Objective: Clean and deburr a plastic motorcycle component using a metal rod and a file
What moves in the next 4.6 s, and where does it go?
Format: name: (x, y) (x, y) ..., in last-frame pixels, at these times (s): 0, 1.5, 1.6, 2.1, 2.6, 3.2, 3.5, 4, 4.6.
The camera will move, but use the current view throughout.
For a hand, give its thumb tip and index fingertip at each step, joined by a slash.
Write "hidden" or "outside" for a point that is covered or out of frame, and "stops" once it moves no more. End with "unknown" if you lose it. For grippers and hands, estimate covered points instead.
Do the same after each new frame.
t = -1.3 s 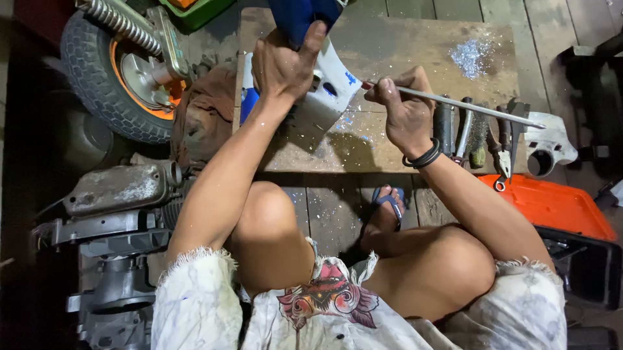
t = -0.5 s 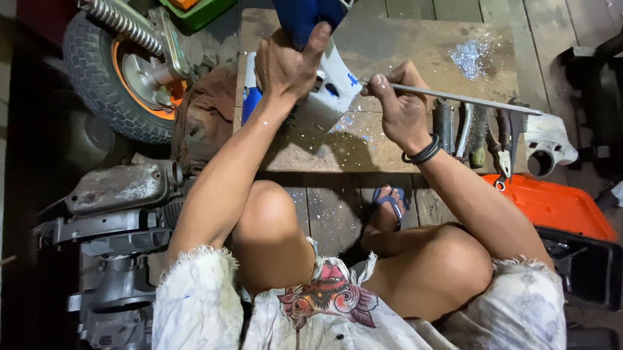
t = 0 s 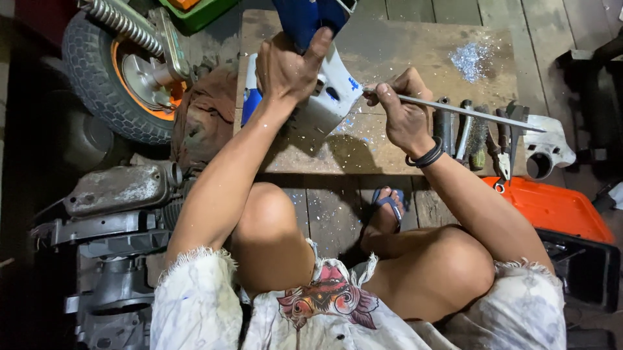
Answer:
blue and white plastic handlebar housing: (324, 76) (319, 73) (323, 74) (336, 81) (330, 77) (326, 79) (329, 80) stops
long thin metal file: (454, 110) (399, 91) (418, 91) (439, 125) (434, 122) (446, 120) (441, 122) stops
left hand: (326, 35)/(308, 59) (315, 27)/(296, 59) (320, 30)/(308, 50) (349, 38)/(306, 67) (332, 33)/(328, 45) (327, 37)/(311, 57) (333, 37)/(311, 63) (333, 39)/(325, 54) (338, 43)/(313, 63)
right hand: (381, 83)/(389, 93) (431, 63)/(420, 56) (427, 64)/(419, 50) (382, 103)/(379, 95) (374, 94)/(372, 92) (384, 94)/(382, 90) (374, 99)/(376, 96) stops

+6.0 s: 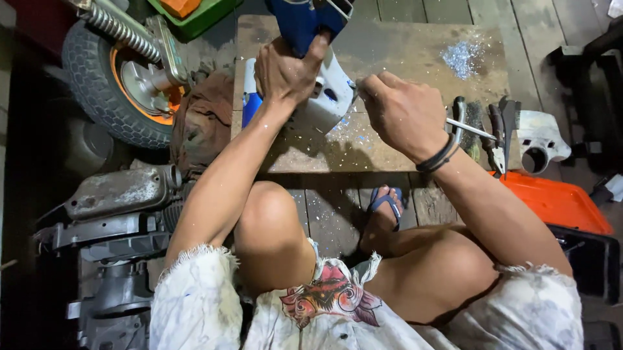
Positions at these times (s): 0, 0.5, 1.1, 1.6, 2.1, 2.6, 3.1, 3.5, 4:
blue and white plastic handlebar housing: (323, 78) (322, 75) (322, 75) (323, 73) (325, 76) (328, 77) (322, 76) (330, 83) (332, 88)
long thin metal file: (426, 113) (426, 115) (428, 114) (425, 113) (439, 111) (432, 116) (439, 106) (431, 121) (430, 127)
left hand: (324, 35)/(312, 56) (322, 33)/(313, 59) (323, 31)/(307, 62) (326, 32)/(305, 60) (327, 35)/(311, 64) (333, 34)/(311, 58) (323, 41)/(304, 64) (334, 48)/(310, 74) (341, 51)/(310, 78)
right hand: (363, 89)/(363, 88) (362, 96)/(365, 95) (361, 93)/(368, 95) (355, 95)/(363, 94) (369, 93)/(377, 96) (374, 94)/(375, 91) (380, 79)/(387, 82) (374, 102)/(366, 94) (372, 104)/(364, 94)

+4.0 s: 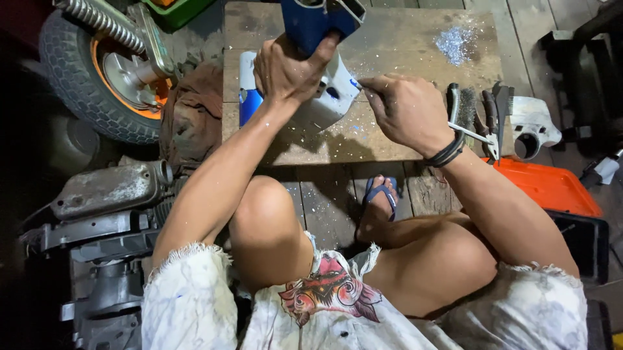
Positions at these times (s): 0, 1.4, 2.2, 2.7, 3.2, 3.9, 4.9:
blue and white plastic handlebar housing: (327, 76) (325, 75) (325, 73) (326, 70) (324, 69) (320, 68) (321, 62)
long thin metal file: (426, 115) (428, 111) (426, 109) (416, 108) (424, 110) (410, 97) (443, 99)
left hand: (335, 37)/(303, 66) (328, 37)/(301, 63) (328, 33)/(304, 61) (328, 30)/(306, 54) (327, 30)/(308, 56) (322, 22)/(309, 46) (321, 19)/(297, 57)
right hand: (367, 92)/(359, 82) (367, 90)/(358, 82) (362, 87)/(352, 74) (362, 86)/(347, 70) (363, 89)/(354, 72) (357, 95)/(336, 53) (392, 82)/(381, 74)

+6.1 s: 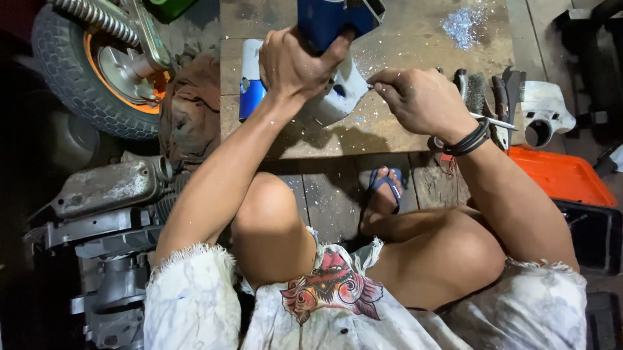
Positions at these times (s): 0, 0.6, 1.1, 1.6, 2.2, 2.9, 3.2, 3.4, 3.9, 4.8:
blue and white plastic handlebar housing: (336, 73) (335, 70) (337, 72) (343, 71) (341, 70) (330, 54) (318, 50) (317, 57) (308, 51) (312, 59)
long thin metal file: (443, 107) (443, 105) (442, 105) (443, 108) (436, 110) (388, 71) (359, 75) (367, 46) (408, 77) (408, 79)
left hand: (347, 37)/(313, 58) (345, 32)/(313, 48) (349, 35)/(316, 48) (354, 35)/(318, 56) (353, 34)/(320, 47) (346, 6)/(301, 43) (345, 31)/(323, 38) (342, 47)/(310, 54) (328, 47)/(304, 64) (332, 54)/(313, 61)
right hand: (377, 86)/(371, 84) (377, 84)/(371, 81) (381, 86)/(368, 82) (382, 88)/(370, 84) (375, 84)/(369, 80) (370, 74)/(373, 77) (356, 63)/(361, 58) (376, 37)/(363, 36) (353, 49)/(365, 52) (351, 48)/(368, 55)

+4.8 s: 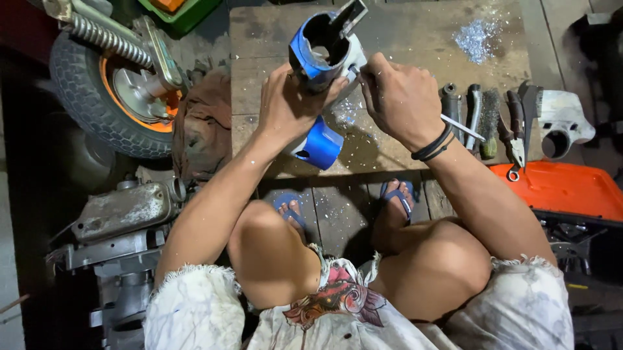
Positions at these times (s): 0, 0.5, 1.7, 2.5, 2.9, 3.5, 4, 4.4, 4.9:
blue and white plastic handlebar housing: (323, 86) (326, 88) (329, 90) (330, 89) (328, 88) (334, 86) (382, 67) (394, 70) (375, 86)
long thin metal file: (421, 104) (424, 104) (426, 107) (429, 108) (425, 109) (425, 101) (435, 133) (424, 137) (439, 145)
left hand: (343, 82)/(324, 86) (346, 84)/(320, 86) (350, 85)/(323, 81) (350, 85)/(323, 88) (351, 85)/(320, 88) (354, 87)/(325, 69) (382, 83)/(377, 55) (380, 116)/(358, 81) (370, 124)/(361, 119)
right hand: (362, 73)/(379, 79) (363, 78)/(374, 78) (366, 84)/(376, 81) (366, 83)/(379, 81) (365, 81)/(376, 82) (371, 74)/(379, 74) (423, 68)/(413, 55) (422, 58)/(419, 55) (439, 90)/(432, 92)

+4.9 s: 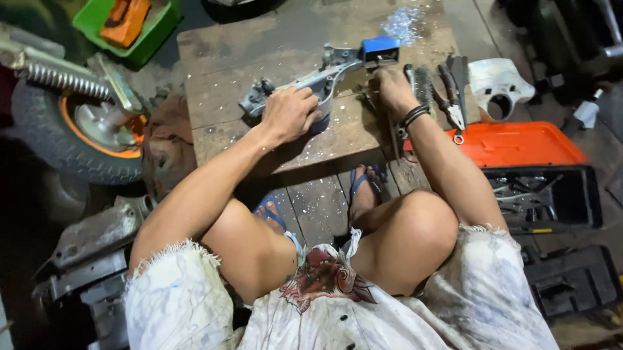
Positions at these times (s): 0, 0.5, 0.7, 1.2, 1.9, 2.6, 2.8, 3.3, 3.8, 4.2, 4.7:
blue and white plastic handlebar housing: (319, 80) (318, 76) (316, 78) (305, 72) (293, 42) stops
long thin metal file: (391, 124) (380, 113) (383, 112) (374, 81) (344, 95) (400, 86) (400, 93) (396, 95) (396, 95) (396, 95) hidden
black-handled wire brush: (460, 83) (460, 83) (460, 83) (460, 83) (460, 83) (460, 83) (460, 83) (460, 83) (461, 89) (486, 59) (366, 62)
left hand: (319, 114)/(310, 111) (326, 112)/(312, 103) (323, 123)/(314, 104) (301, 78)/(295, 71) (283, 20)/(278, 24) (281, 14)/(265, 36) (281, 16)/(268, 37) (276, 17)/(256, 39) (283, 19)/(270, 36) (285, 22)/(272, 37) (278, 30)/(265, 26)
right hand: (378, 74)/(373, 77) (388, 48)/(375, 63) (398, 52)/(384, 67) (405, 61)/(403, 77) (361, 115)/(367, 105) (407, 113)/(416, 111) (405, 116)/(412, 115) (439, 94)/(440, 92) (452, 104)/(462, 105) (480, 84)/(487, 78) (384, 84)/(383, 73)

